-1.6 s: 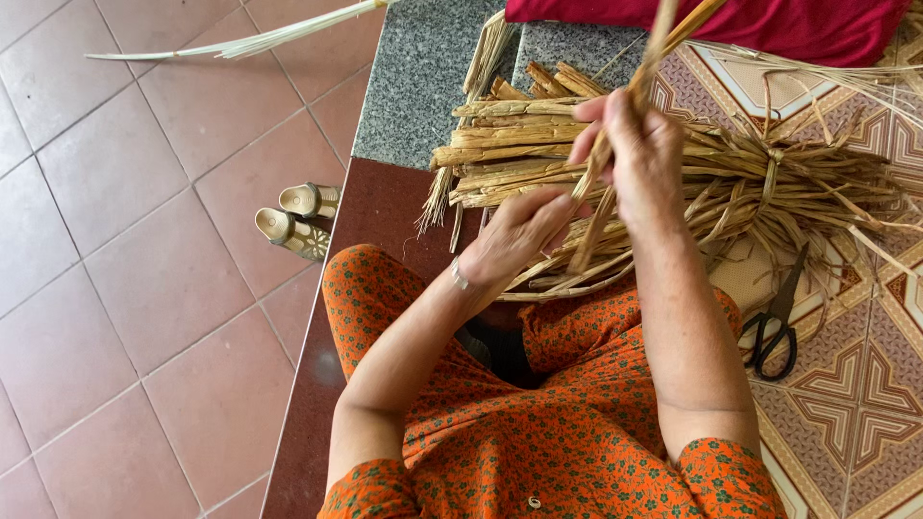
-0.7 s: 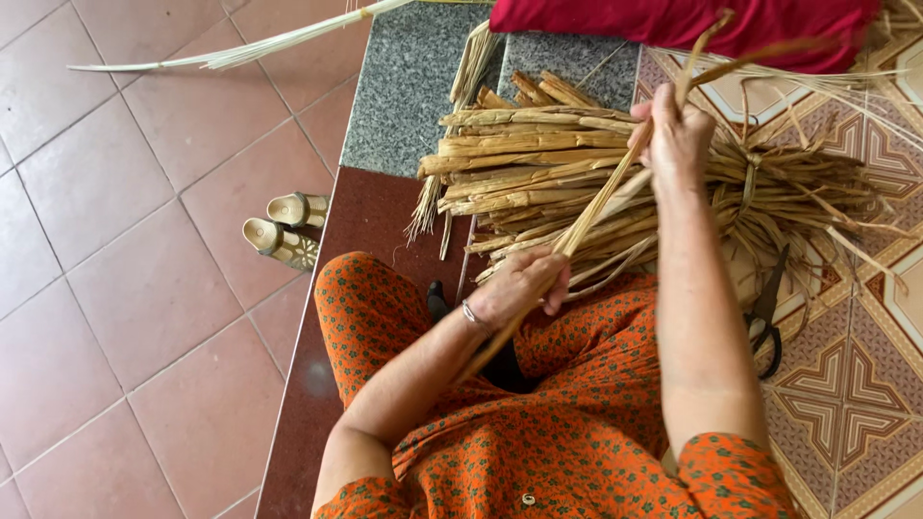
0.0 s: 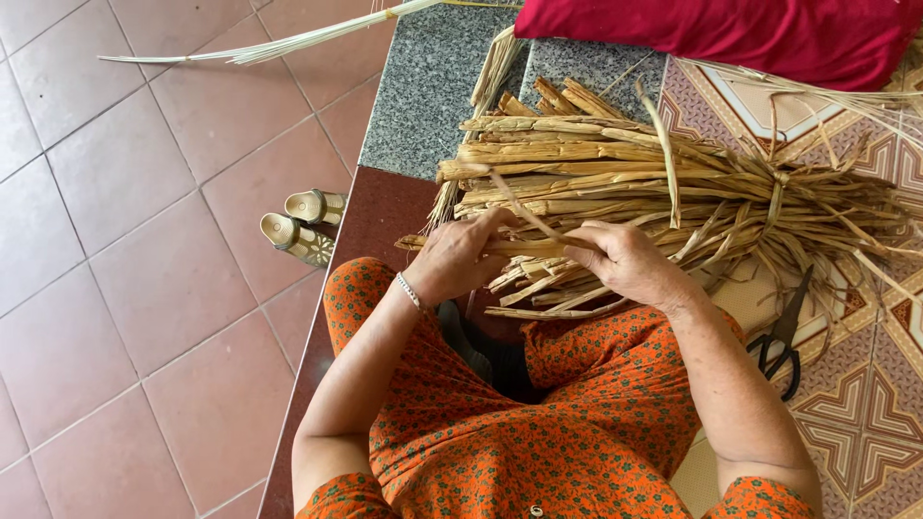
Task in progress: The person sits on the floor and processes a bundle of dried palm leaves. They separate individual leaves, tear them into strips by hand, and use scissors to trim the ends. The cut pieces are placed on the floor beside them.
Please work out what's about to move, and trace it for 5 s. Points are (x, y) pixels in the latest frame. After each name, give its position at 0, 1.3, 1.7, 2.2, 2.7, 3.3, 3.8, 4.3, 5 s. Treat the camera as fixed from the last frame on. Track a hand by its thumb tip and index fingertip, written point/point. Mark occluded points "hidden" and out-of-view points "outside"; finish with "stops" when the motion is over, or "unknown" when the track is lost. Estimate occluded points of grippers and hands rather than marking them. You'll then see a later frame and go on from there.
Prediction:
handful of dried palm leaves: (562, 248) (571, 252) (570, 257) (569, 265) (596, 208) (604, 202) (615, 193) (596, 186) (564, 239)
left hand: (502, 255)/(508, 226) (524, 265)/(525, 266) (537, 271)/(545, 247) (538, 270)/(538, 260) (499, 232)/(505, 215) (547, 267)/(556, 286) (561, 259)/(582, 264) (508, 260)/(526, 237) (488, 249)/(500, 223)
right hand: (563, 257)/(561, 240) (564, 254)/(559, 248) (562, 259)/(556, 249) (554, 262)/(546, 251) (635, 216)/(616, 219) (638, 139)/(618, 154) (647, 134)/(614, 147) (652, 182)/(644, 205) (552, 249)/(553, 246)

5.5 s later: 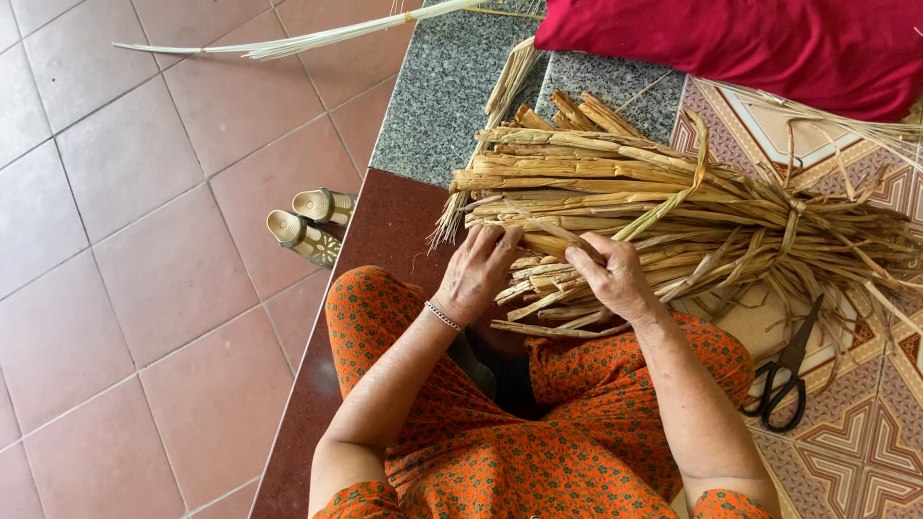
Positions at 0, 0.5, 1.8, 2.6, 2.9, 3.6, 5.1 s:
handful of dried palm leaves: (574, 248) (580, 251) (590, 253) (620, 275) (638, 266) (730, 271) (656, 212)
left hand: (513, 253)/(517, 225) (514, 251)/(519, 257) (561, 273)/(561, 252) (547, 304)/(566, 290) (507, 297)/(524, 284) (586, 207)/(586, 197) (604, 232)/(614, 245)
right hand: (570, 253)/(570, 261) (563, 258)/(559, 253) (570, 264)/(567, 256) (675, 219)/(633, 227) (710, 215)/(696, 215) (719, 254)/(696, 250) (641, 189)/(618, 189)

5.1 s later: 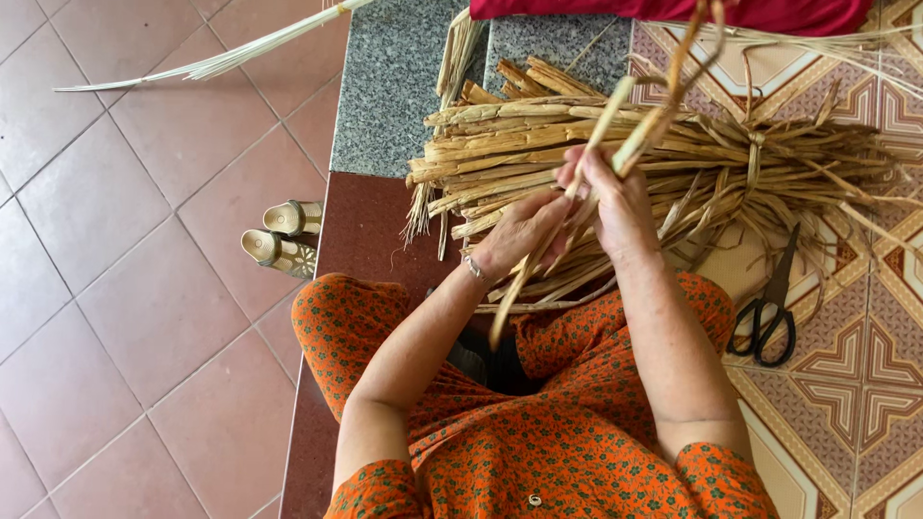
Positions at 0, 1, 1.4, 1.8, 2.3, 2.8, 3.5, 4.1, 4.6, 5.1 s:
handful of dried palm leaves: (606, 173) (673, 191) (773, 248) (654, 234) (611, 195) (636, 181) (701, 222) (679, 231) (625, 212) (643, 147)
left hand: (560, 201)/(573, 213) (573, 302)/(580, 316) (560, 206)/(553, 190) (556, 217)/(555, 229) (518, 271)/(535, 264) (575, 231)/(583, 257) (555, 302)/(555, 304) (556, 190)/(550, 183) (554, 235)/(547, 217) (613, 174)/(615, 201)
right hand: (586, 152)/(566, 156) (744, 127)/(725, 134) (877, 202)/(830, 211) (650, 200)/(633, 207) (579, 178)/(569, 188) (656, 116)/(644, 125) (799, 167)/(766, 176) (661, 201)/(646, 209) (620, 182)/(605, 188) (675, 73)/(656, 84)

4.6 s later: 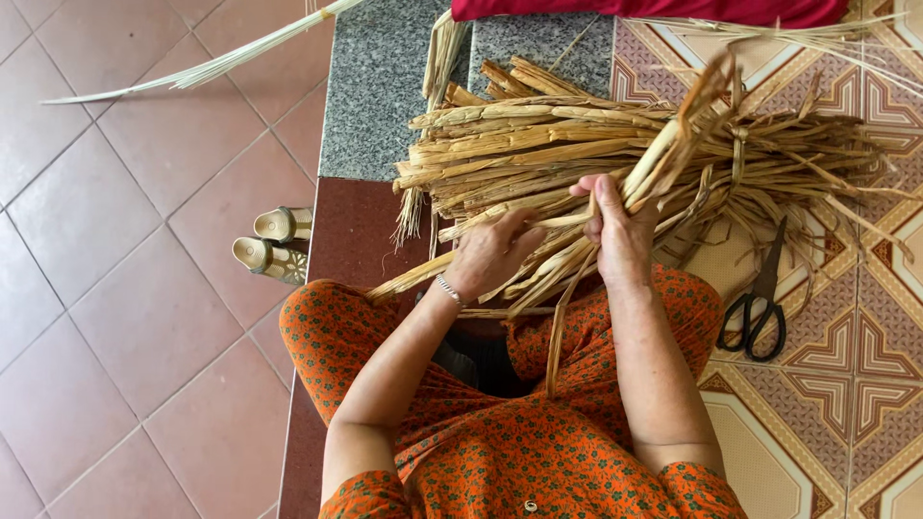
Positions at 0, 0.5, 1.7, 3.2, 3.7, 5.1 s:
handful of dried palm leaves: (613, 209) (628, 143) (649, 188) (580, 200) (526, 274) (429, 247)
black scissors: (761, 293) (761, 293) (761, 293) (761, 293) (761, 293) (507, 250)
left hand: (542, 234)/(535, 216) (599, 172)/(602, 199) (532, 326)/(539, 348) (516, 212)/(544, 189) (434, 177)/(451, 193) (445, 214)/(449, 218)
right hand: (606, 179)/(592, 185) (657, 67)/(639, 79) (731, 95)/(734, 106) (640, 173)/(614, 186) (794, 326)/(778, 333) (543, 282)/(525, 236)

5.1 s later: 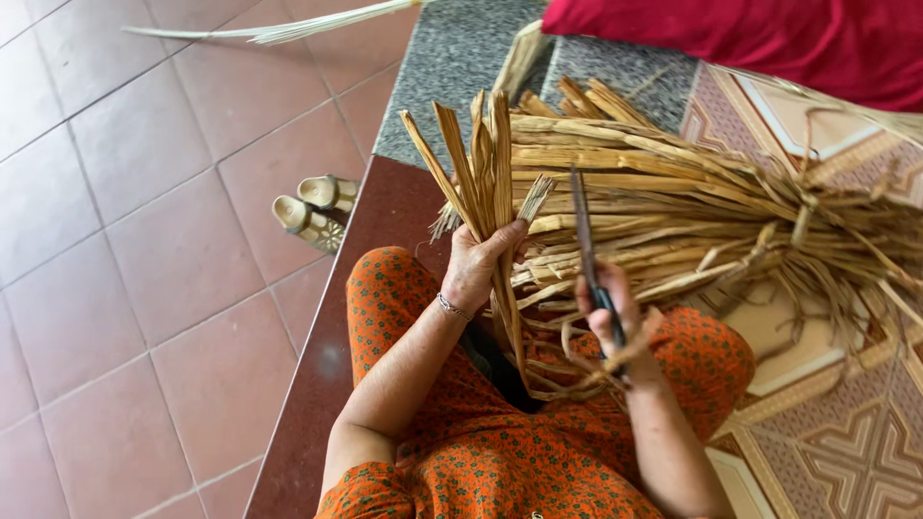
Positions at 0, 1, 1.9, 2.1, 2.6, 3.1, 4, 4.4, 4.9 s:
handful of dried palm leaves: (495, 252) (444, 258) (443, 279) (445, 279) (450, 276) (466, 270) (459, 263) (470, 265) (477, 267)
black scissors: (594, 281) (510, 240) (503, 237) (507, 236) (501, 248) (505, 246) (524, 238) (515, 249) (519, 264)
left hand: (519, 223)/(521, 227) (455, 236)/(461, 238) (457, 261)/(457, 258) (457, 261)/(461, 258) (438, 249)/(453, 249) (460, 254)/(477, 256) (446, 257)/(452, 245) (453, 251)/(465, 243) (470, 253)/(479, 241)
right hand: (611, 316)/(594, 261) (508, 261)/(501, 244) (505, 258)/(493, 236) (508, 253)/(496, 243) (514, 274)/(497, 249) (509, 270)/(505, 229) (526, 268)/(508, 233) (526, 267)/(504, 246) (525, 280)/(505, 252)

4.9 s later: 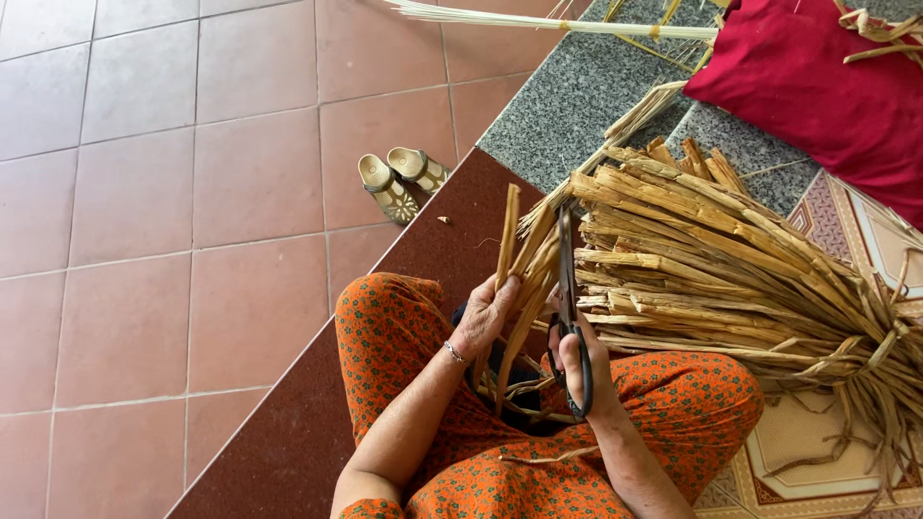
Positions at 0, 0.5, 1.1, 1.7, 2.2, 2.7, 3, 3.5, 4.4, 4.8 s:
handful of dried palm leaves: (516, 296) (531, 296) (514, 298) (527, 290) (518, 286) (518, 280) (515, 282) (450, 192) (340, 262) (439, 256)
black scissors: (568, 317) (576, 305) (612, 294) (666, 251) (658, 237) (660, 240) (643, 268) (735, 263) (714, 296) (714, 296)
left hand: (514, 281)/(526, 271) (529, 295)/(536, 297) (523, 292)/(526, 275) (544, 308)/(547, 282) (542, 304)/(548, 278) (540, 297)/(545, 272) (542, 294)/(552, 264) (452, 136)/(455, 127) (170, 244)/(206, 229) (423, 339)/(393, 284)
right hand: (568, 336)/(552, 295) (568, 325)/(567, 287) (622, 313)/(590, 282) (629, 279)/(663, 204) (625, 262)/(640, 189) (625, 268)/(651, 195) (617, 302)/(617, 226) (723, 293)/(755, 256) (473, 282)/(462, 255) (467, 251)/(464, 248)

